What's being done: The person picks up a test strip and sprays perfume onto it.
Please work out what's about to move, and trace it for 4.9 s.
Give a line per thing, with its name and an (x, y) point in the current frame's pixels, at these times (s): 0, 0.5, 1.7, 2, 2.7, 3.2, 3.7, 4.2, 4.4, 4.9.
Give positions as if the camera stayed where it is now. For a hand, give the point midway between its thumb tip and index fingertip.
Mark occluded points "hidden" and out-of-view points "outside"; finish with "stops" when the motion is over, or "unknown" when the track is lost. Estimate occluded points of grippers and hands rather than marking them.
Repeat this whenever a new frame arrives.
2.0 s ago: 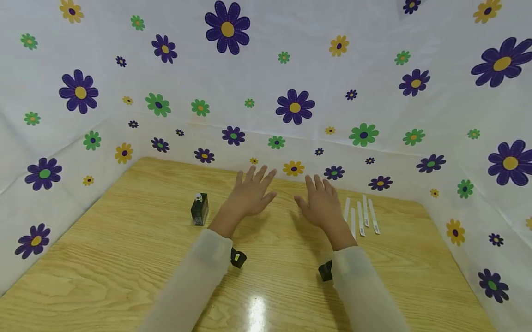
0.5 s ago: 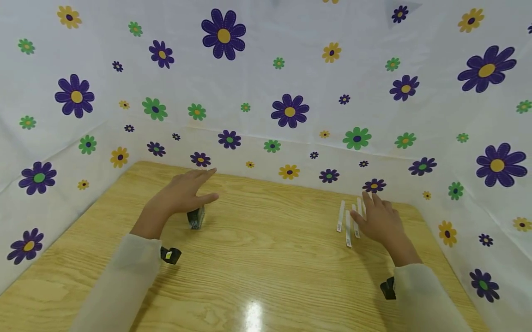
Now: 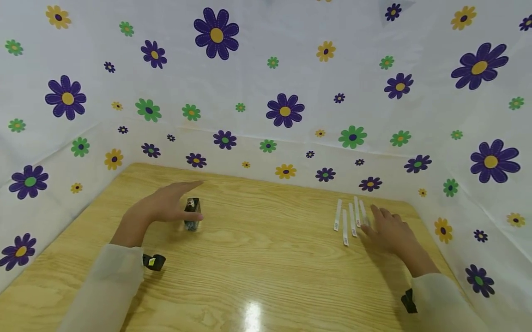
dark glass perfume bottle: (193, 213) (193, 213) (192, 213) (192, 214) (193, 214) (193, 211) (192, 199) (195, 185) (198, 184) (208, 186)
white paper test strip: (364, 214) (364, 214) (364, 214) (365, 215) (365, 213) (363, 208) (353, 199) (338, 192) (331, 195) (314, 197)
right hand: (364, 215) (369, 223) (366, 226) (368, 225) (370, 225) (366, 217) (356, 208) (343, 205) (336, 205) (319, 204)

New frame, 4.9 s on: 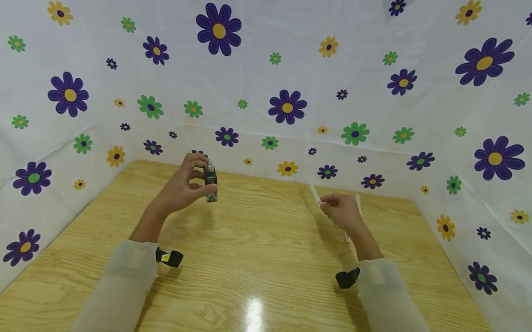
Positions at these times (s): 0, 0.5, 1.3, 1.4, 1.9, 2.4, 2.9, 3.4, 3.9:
dark glass perfume bottle: (210, 183) (219, 188) (229, 196) (231, 197) (235, 200) stops
white paper test strip: (316, 195) (298, 193) (279, 192) (277, 192) (267, 195) (260, 196) stops
left hand: (215, 174) (226, 181) (240, 191) (242, 191) (247, 194) stops
right hand: (321, 201) (305, 202) (288, 204) (286, 205) (280, 209) (274, 211) stops

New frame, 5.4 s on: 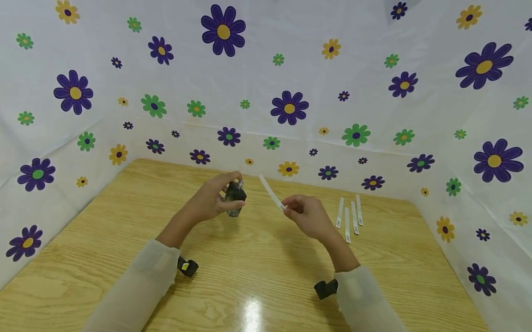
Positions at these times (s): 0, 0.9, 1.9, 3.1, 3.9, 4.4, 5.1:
white paper test strip: (273, 194) (307, 195) (318, 199) stops
right hand: (284, 207) (311, 202) (319, 203) (324, 203) (345, 206) (354, 214) (356, 222)

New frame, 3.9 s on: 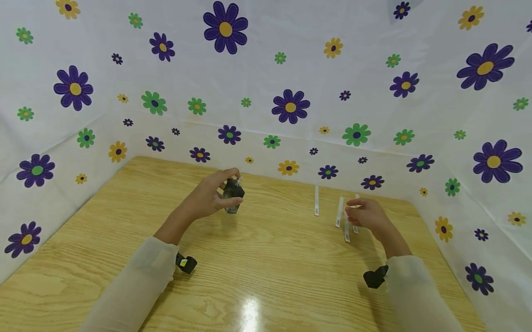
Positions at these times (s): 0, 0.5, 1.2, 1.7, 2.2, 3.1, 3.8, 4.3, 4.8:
white paper test strip: (356, 228) (356, 228) (356, 228) (356, 228) (354, 213) (353, 202) (335, 197) (320, 204) (306, 211)
right hand: (345, 205) (354, 213) (355, 221) (355, 223) (357, 222) (354, 214) (335, 209) (321, 211) (307, 215)

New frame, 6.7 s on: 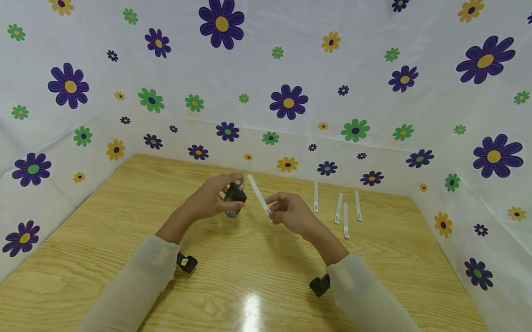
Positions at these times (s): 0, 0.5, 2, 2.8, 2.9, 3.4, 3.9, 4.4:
white paper test strip: (259, 195) (258, 196) (257, 199) (256, 198) (256, 198) (258, 199) (268, 196) (283, 196)
right hand: (268, 208) (266, 209) (267, 211) (265, 211) (265, 212) (267, 211) (276, 208) (289, 205)

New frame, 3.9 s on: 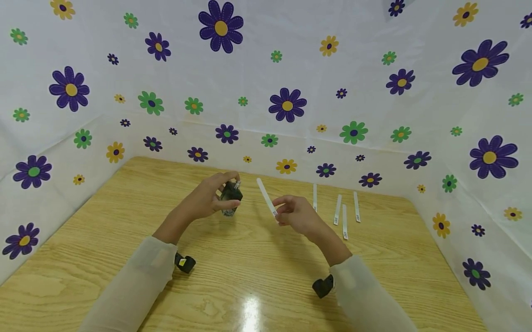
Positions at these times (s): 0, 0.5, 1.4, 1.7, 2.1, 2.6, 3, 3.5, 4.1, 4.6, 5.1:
white paper test strip: (267, 197) (282, 197) (300, 200) stops
right hand: (275, 210) (288, 207) (303, 204) (305, 204) (305, 207) (309, 206) (318, 205) (332, 203) (349, 204) (357, 209) (357, 213)

